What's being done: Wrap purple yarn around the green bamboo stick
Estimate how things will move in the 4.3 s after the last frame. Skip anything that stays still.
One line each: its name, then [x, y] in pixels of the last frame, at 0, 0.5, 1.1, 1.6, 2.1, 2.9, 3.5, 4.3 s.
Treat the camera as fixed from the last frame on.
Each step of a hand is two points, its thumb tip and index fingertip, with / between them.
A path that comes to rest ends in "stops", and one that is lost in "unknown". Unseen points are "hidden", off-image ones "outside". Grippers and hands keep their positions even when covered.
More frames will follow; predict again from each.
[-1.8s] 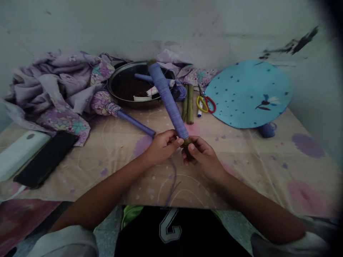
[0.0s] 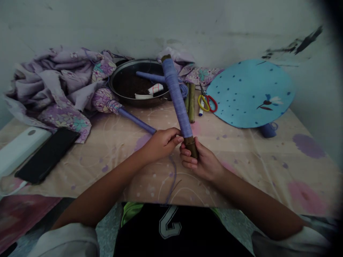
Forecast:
bamboo stick wrapped in purple yarn: [180, 106] [179, 104] [174, 106] [188, 110] [188, 115] [185, 115] [185, 116] [176, 109]
left hand: [183, 138]/[182, 142] [191, 142]/[190, 145] [187, 141]/[186, 142] [189, 141]/[185, 144] [189, 142]/[186, 146] [187, 145]/[184, 147] [187, 146]/[183, 146] [190, 145]/[185, 143]
right hand: [192, 135]/[184, 149] [191, 139]/[190, 153] [192, 144]/[188, 143] [192, 142]/[184, 146] [193, 145]/[188, 150] [193, 145]/[188, 153] [194, 145]/[187, 151] [192, 142]/[187, 146]

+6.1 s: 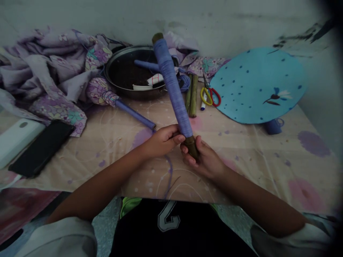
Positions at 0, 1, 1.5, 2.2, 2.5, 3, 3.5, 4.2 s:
bamboo stick wrapped in purple yarn: [176, 98] [167, 109] [177, 110] [182, 112] [186, 113] [182, 108] [182, 97] [175, 101]
left hand: [189, 139]/[188, 139] [188, 137]/[184, 141] [188, 143]/[186, 144] [193, 145]/[181, 146] [194, 144]/[190, 139] [190, 143]/[188, 139] [192, 140]/[187, 135] [190, 140]/[185, 135]
right hand: [197, 136]/[185, 145] [195, 132]/[184, 141] [194, 142]/[189, 139] [197, 142]/[192, 143] [198, 140]/[191, 143] [193, 142]/[188, 140] [193, 137]/[190, 138] [192, 136]/[187, 140]

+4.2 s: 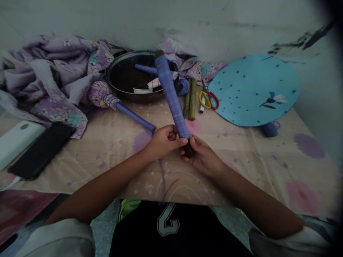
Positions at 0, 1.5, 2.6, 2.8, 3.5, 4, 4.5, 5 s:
bamboo stick wrapped in purple yarn: [174, 104] [177, 111] [169, 107] [170, 105] [164, 104] [177, 101] [176, 101] [173, 101]
right hand: [191, 138]/[186, 142] [192, 135]/[184, 141] [189, 140]/[184, 139] [190, 137]/[184, 142] [189, 141]/[186, 139] [189, 141]/[192, 136] [191, 141]/[191, 138] [190, 139]/[184, 141]

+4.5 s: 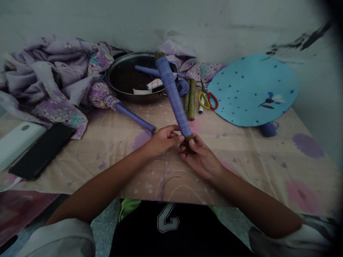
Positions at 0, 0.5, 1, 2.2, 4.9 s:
bamboo stick wrapped in purple yarn: [175, 102] [172, 101] [179, 109] [174, 105] [267, 4]
left hand: [187, 139]/[188, 133] [187, 139]/[183, 138] [189, 140]/[185, 143] [186, 144]/[182, 143] unknown
right hand: [190, 141]/[190, 138] [189, 139]/[184, 141] [190, 138]/[187, 144] [186, 140]/[188, 137] [281, 75]/[265, 100]

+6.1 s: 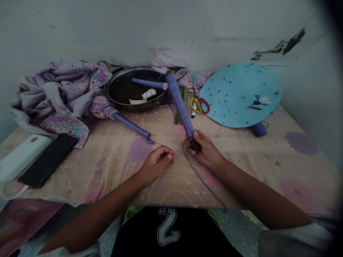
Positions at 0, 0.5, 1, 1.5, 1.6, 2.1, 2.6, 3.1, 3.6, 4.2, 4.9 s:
bamboo stick wrapped in purple yarn: [182, 110] [187, 117] [187, 107] [183, 118] [183, 117] [189, 102] [179, 113] [175, 115] [181, 115] [180, 119] [177, 114]
left hand: [173, 155]/[173, 156] [192, 144]/[188, 147] [189, 142]/[185, 146] [192, 143]/[190, 138] [191, 143]/[191, 138] [190, 142]/[188, 135] [189, 143]/[184, 138] [187, 141]/[183, 139] [191, 143]/[188, 140] [190, 142]/[188, 140] [190, 142]/[185, 138]
right hand: [193, 133]/[193, 136] [196, 137]/[195, 139] [196, 139]/[193, 139] [194, 137]/[190, 143] [194, 137]/[189, 143] [193, 140]/[187, 141] [188, 144]/[188, 142] [189, 143]/[187, 141] [192, 141]/[189, 143] stops

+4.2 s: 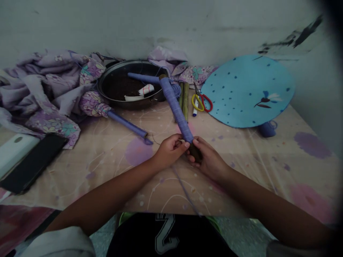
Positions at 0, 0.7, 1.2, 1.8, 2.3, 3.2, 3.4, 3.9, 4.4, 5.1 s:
bamboo stick wrapped in purple yarn: [180, 118] [177, 112] [174, 112] [176, 117] [180, 116] [160, 116] [161, 110] [157, 114] [158, 113] [169, 114]

